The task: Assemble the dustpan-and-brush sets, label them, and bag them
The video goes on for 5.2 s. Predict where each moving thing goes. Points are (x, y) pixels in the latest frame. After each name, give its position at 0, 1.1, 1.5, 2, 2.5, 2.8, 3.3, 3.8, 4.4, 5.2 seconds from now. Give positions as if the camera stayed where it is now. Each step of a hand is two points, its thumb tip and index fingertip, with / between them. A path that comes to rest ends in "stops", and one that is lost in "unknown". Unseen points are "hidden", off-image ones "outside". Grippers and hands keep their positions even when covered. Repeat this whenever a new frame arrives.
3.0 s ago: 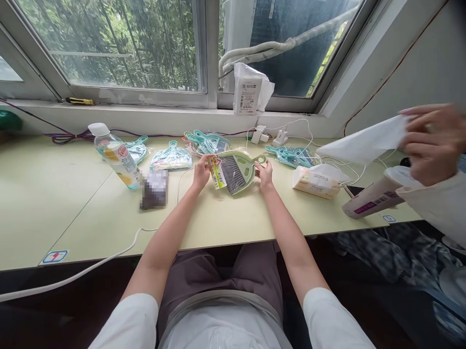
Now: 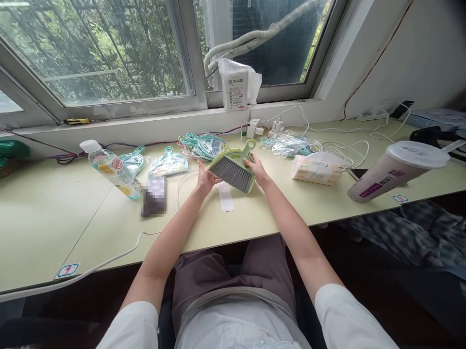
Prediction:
green dustpan: (234, 163) (238, 182) (238, 187) (231, 182) (226, 182) (231, 182) (245, 187) (244, 191) (246, 193) (242, 194)
green hand brush with gray bristles: (233, 169) (240, 183) (242, 184) (267, 180) (264, 176) (258, 172) (249, 180) (248, 184) (250, 186) (247, 189)
left hand: (203, 157)/(221, 165) (229, 168)/(235, 173) (232, 173)/(229, 166) (216, 177)/(217, 171) (212, 169)/(206, 168) (215, 176)/(211, 184) (229, 182)/(232, 177) (222, 180)/(230, 173) (227, 184)/(224, 158) (221, 180)/(231, 178)
right hand: (242, 158)/(242, 154) (237, 165)/(240, 161) (231, 166)/(233, 173) (258, 162)/(258, 165) (257, 170)/(257, 168) (249, 164)/(250, 162) (237, 177)/(237, 174) (235, 177)/(237, 175) (239, 180)/(240, 178) (234, 183)/(233, 180)

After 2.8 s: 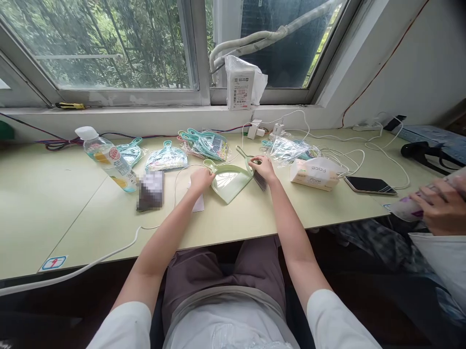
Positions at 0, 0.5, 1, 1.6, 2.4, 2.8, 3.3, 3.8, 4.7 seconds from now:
green dustpan: (230, 181) (244, 186) (243, 191) (245, 192) (241, 193) (238, 193) (240, 194) (240, 194) (237, 184)
green hand brush with gray bristles: (257, 173) (248, 180) (247, 184) (249, 186) (246, 189) (244, 190) (244, 189) (244, 190) (242, 182)
left hand: (214, 174)/(210, 181) (229, 180)/(232, 175) (222, 178)/(230, 172) (227, 182)/(225, 156) (221, 178)/(231, 176) (218, 180)/(226, 179) (216, 178)/(229, 176) (219, 179)/(228, 177) (223, 171)/(228, 169)
right hand: (249, 164)/(250, 162) (237, 176)/(236, 173) (235, 177)/(236, 175) (239, 179)/(240, 177) (233, 182)/(233, 179) (230, 182)/(230, 179) (231, 182)/(230, 177) (229, 181)/(229, 177) (232, 174)/(232, 172)

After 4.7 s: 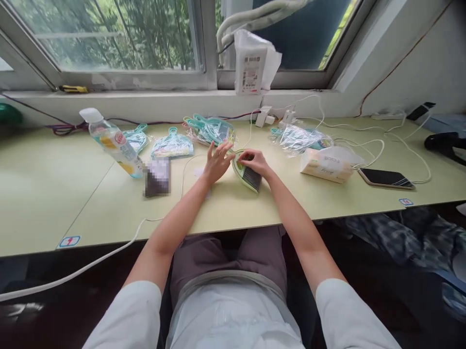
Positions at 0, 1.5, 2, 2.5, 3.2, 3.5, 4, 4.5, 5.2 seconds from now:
green dustpan: (244, 174) hidden (198, 139) (199, 140) (225, 153) (225, 155) (228, 149) (228, 143) (231, 143)
green hand brush with gray bristles: (249, 172) hidden (201, 141) (202, 142) (226, 156) (227, 160) (227, 152) (228, 146) (232, 145)
colorful label card with white back: (200, 179) (204, 186) (223, 174) (231, 162) (257, 154) (240, 153) (233, 160) (235, 154) (238, 152)
right hand: (238, 163)/(238, 162) (212, 190)/(204, 176) (227, 168)/(226, 164) (237, 160)/(234, 161) (262, 147)/(258, 147) (238, 158)/(233, 163) (234, 162)/(229, 142) (234, 156)/(233, 152) (237, 155)/(241, 153)

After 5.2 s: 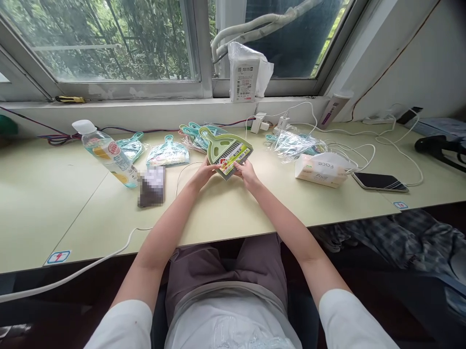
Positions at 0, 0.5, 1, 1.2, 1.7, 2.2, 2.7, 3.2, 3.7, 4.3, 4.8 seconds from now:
green dustpan: (226, 149) (264, 122) (286, 120) (273, 127) (238, 158) (232, 161) (227, 167) (229, 163) (218, 160) (228, 147) (221, 157)
green hand brush with gray bristles: (227, 151) (265, 127) (285, 124) (273, 130) (238, 157) (231, 160) (227, 166) (229, 162) (218, 158) (229, 149) (223, 158)
colorful label card with white back: (234, 158) (266, 136) (286, 135) (275, 139) (244, 159) (239, 162) (236, 167) (237, 162) (226, 162) (235, 157) (229, 164)
clear plastic bag: (293, 143) (293, 143) (232, 146) (210, 147) (195, 174) (198, 180) (194, 177) (191, 168) (192, 147) (224, 141) (216, 149)
left hand: (221, 165)/(220, 151) (259, 163)/(260, 157) unknown
right hand: (232, 161)/(237, 159) (264, 138)/(265, 134) (282, 138)/(282, 135) (272, 142)/(274, 138) (246, 163)/(246, 160) (242, 165)/(241, 161) (240, 169)/(237, 163) (239, 165)/(239, 161) (226, 166)/(229, 160) (234, 160)/(238, 159) (227, 167)/(230, 164)

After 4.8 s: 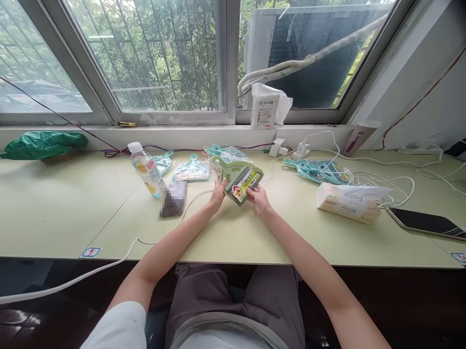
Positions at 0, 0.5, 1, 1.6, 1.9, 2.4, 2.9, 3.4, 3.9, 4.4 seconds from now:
green dustpan: (239, 177) (243, 171) (243, 173) (246, 169) (248, 169) (246, 170) (246, 173) (246, 171) (250, 170) (246, 173)
green hand brush with gray bristles: (240, 178) (245, 173) (245, 174) (247, 170) (249, 170) (247, 172) (247, 175) (248, 174) (251, 172) (247, 174)
colorful label card with white back: (245, 184) (251, 179) (250, 180) (252, 177) (253, 178) (252, 179) (250, 181) (251, 180) (254, 177) (251, 181)
clear plastic bag: (234, 170) (243, 166) (244, 170) (248, 169) (249, 170) (248, 171) (248, 174) (248, 173) (251, 172) (248, 175)
left hand: (225, 177)/(221, 170) (238, 184)/(235, 176) unknown
right hand: (243, 187)/(247, 185) (249, 183)/(252, 182) (249, 183)/(253, 181) (252, 180)/(256, 179) (254, 180)/(257, 179) (251, 181)/(254, 181) stops

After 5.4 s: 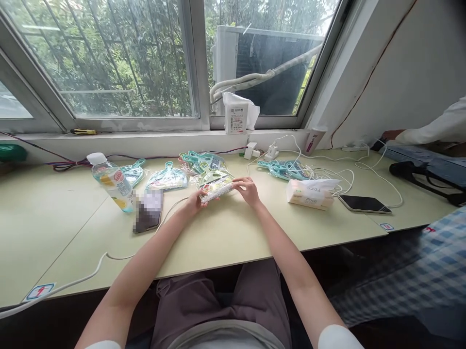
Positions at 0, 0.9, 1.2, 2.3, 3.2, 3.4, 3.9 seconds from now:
green dustpan: (215, 182) (222, 183) (226, 181) (233, 177) (223, 183) (224, 184) (248, 180)
green hand brush with gray bristles: (214, 181) (222, 184) (226, 181) (234, 178) (223, 184) (224, 185) (248, 180)
colorful label card with white back: (218, 189) (224, 195) (227, 188) (233, 184) (225, 190) (225, 191) (247, 186)
clear plastic bag: (216, 185) (224, 188) (226, 183) (234, 179) (224, 186) (224, 187) (248, 182)
left hand: (208, 194)/(211, 189) (216, 194)/(221, 195) (219, 196)/(211, 181) (211, 188)/(210, 184) (214, 195)/(208, 197) (213, 195)/(207, 191) (204, 186)/(204, 185)
right hand: (232, 185)/(230, 187) (235, 184)/(243, 170) (238, 181)/(246, 171) (241, 184)/(252, 170) (233, 190)/(240, 174) (235, 191)/(240, 176) (256, 186)/(263, 173)

